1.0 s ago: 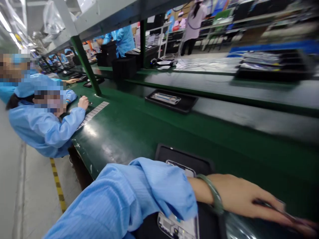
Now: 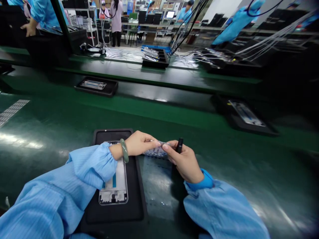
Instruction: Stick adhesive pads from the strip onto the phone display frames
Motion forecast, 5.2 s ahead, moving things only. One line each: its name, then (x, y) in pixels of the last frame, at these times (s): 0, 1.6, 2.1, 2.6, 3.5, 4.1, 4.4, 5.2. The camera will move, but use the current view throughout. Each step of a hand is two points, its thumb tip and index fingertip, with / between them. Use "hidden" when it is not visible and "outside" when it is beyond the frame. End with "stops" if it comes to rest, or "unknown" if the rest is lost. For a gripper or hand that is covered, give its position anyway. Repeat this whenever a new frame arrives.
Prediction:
sheet of adhesive pads: (158, 150) (153, 140) (156, 153) (160, 165) (162, 168) (160, 165) (159, 163) (159, 169)
black tweezers: (179, 146) hidden hidden hidden (177, 147) (178, 148) (180, 148) (178, 153)
left hand: (161, 144)/(161, 147) (159, 141)/(161, 140) (155, 145)/(154, 143) (153, 146)/(153, 146) (152, 148)/(153, 147) (151, 143)/(153, 147) (160, 146)/(158, 145) (160, 150)/(155, 158)

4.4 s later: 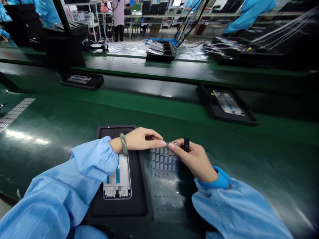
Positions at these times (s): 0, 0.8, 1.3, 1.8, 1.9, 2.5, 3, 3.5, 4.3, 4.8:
sheet of adhesive pads: (164, 161) (164, 166) (162, 171) (162, 177) (163, 177) (172, 152) (172, 156) (165, 135) (159, 132) (159, 133)
clear plastic cover film: (164, 162) (164, 168) (162, 172) (161, 177) (162, 177) (171, 152) (173, 157) (173, 157) (172, 175) (172, 175)
black tweezers: (186, 145) (185, 150) (180, 152) (177, 158) (177, 160) (209, 146) (202, 152) (200, 158) (195, 141) (188, 142)
left hand: (166, 143)/(163, 142) (165, 147)/(160, 155) (169, 152)/(157, 155) (173, 159)/(152, 159) (173, 157)/(153, 159) (162, 158)/(166, 141) (163, 160)/(167, 138) (154, 134)/(163, 133) (173, 151)/(170, 137) (170, 148)/(170, 140)
right hand: (168, 145)/(169, 148) (165, 152)/(167, 156) (162, 157)/(165, 158) (160, 159)/(167, 164) (161, 160)/(166, 164) (191, 145)/(185, 138) (186, 152)/(185, 152) (184, 159)/(185, 164) (184, 136)/(188, 138) (181, 136)/(187, 138)

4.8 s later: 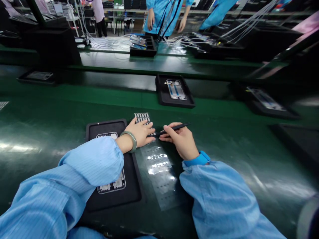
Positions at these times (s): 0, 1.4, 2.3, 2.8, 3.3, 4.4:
sheet of adhesive pads: (145, 125) (132, 123) stops
black tweezers: (169, 131) (134, 124) (123, 130) (123, 131) (129, 122) (108, 136)
small adhesive pad: hidden (110, 129) (103, 135) (102, 135) (109, 128) (93, 147)
left hand: (155, 138)/(155, 131) (112, 131)/(110, 134) (101, 136)/(103, 138) (100, 137)/(103, 139) (105, 146)/(100, 128) (94, 163)/(94, 153)
right hand: (163, 126)/(168, 127) (119, 125)/(123, 123) (110, 132)/(115, 129) (110, 133)/(114, 129) (118, 122)/(123, 122) (97, 137)/(102, 138)

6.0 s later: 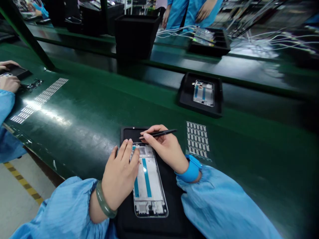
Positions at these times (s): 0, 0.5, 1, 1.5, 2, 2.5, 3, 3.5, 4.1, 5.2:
black tweezers: (159, 134) (156, 138) (156, 140) (155, 141) (147, 144) (154, 140) (149, 140) (150, 138) (153, 137) (165, 135)
right hand: (145, 134)/(148, 132) (142, 137)/(145, 137) (143, 139)/(144, 138) (143, 141)/(143, 140) (140, 143)/(137, 143) (142, 140)/(142, 139) (139, 140)/(139, 140) (139, 137)/(141, 137) (141, 137)/(143, 137) (149, 134)/(153, 133)

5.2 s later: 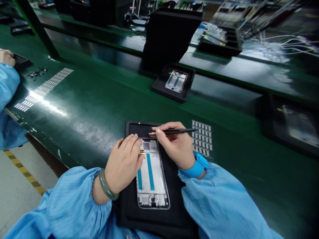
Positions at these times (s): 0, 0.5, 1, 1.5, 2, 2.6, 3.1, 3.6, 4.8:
black tray with phone display frame: (151, 173) (151, 173) (151, 173) (151, 173) (151, 173) (151, 173) (151, 173) (151, 173) (198, 90)
black tray with phone display frame: (174, 82) (174, 82) (174, 82) (174, 82) (174, 82) (174, 82) (174, 82) (174, 82) (149, 72)
black tweezers: (173, 131) (165, 131) (164, 130) (165, 131) (161, 133) (162, 133) (160, 135) (182, 167) (202, 109)
left hand: (142, 153)/(142, 140) (140, 138)/(138, 139) (138, 138)/(138, 139) (138, 139)/(139, 140) (139, 138)/(138, 141) (138, 139)/(139, 141) (138, 139)/(140, 140) (138, 143)/(143, 145) (147, 85)/(148, 85)
right hand: (156, 130)/(160, 129) (151, 131)/(155, 131) (151, 132)/(154, 131) (152, 131)/(155, 131) (150, 134)/(151, 133) (150, 133)/(152, 133) (149, 135)/(150, 135) (193, 161)/(172, 155) (200, 108)/(196, 103)

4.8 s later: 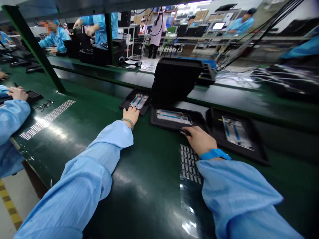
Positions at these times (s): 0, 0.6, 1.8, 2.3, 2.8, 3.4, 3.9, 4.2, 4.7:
black tray with phone display frame: (137, 102) (128, 108) (140, 219) stops
black tweezers: (187, 133) (245, 162) (211, 175) (212, 177) (210, 179) (224, 181) (212, 191) (208, 196) (197, 199)
small adhesive pad: hidden hidden hidden hidden (181, 179) (187, 173) (169, 168) (163, 170) (156, 173)
left hand: (136, 112)/(138, 112) (126, 119)/(127, 119) (185, 204)/(187, 186) (183, 187)/(180, 172) (180, 182)/(179, 179) (190, 186)/(186, 173) (171, 173)/(169, 176) (165, 176)/(163, 178) (157, 176)/(154, 179)
right hand: (185, 132)/(181, 128) (234, 150)/(215, 150) (194, 167)/(197, 170) (195, 168)/(199, 172) (194, 170)/(198, 173) (207, 171)/(209, 172) (183, 179)/(187, 175) (178, 183)/(181, 176) (168, 185)/(173, 180)

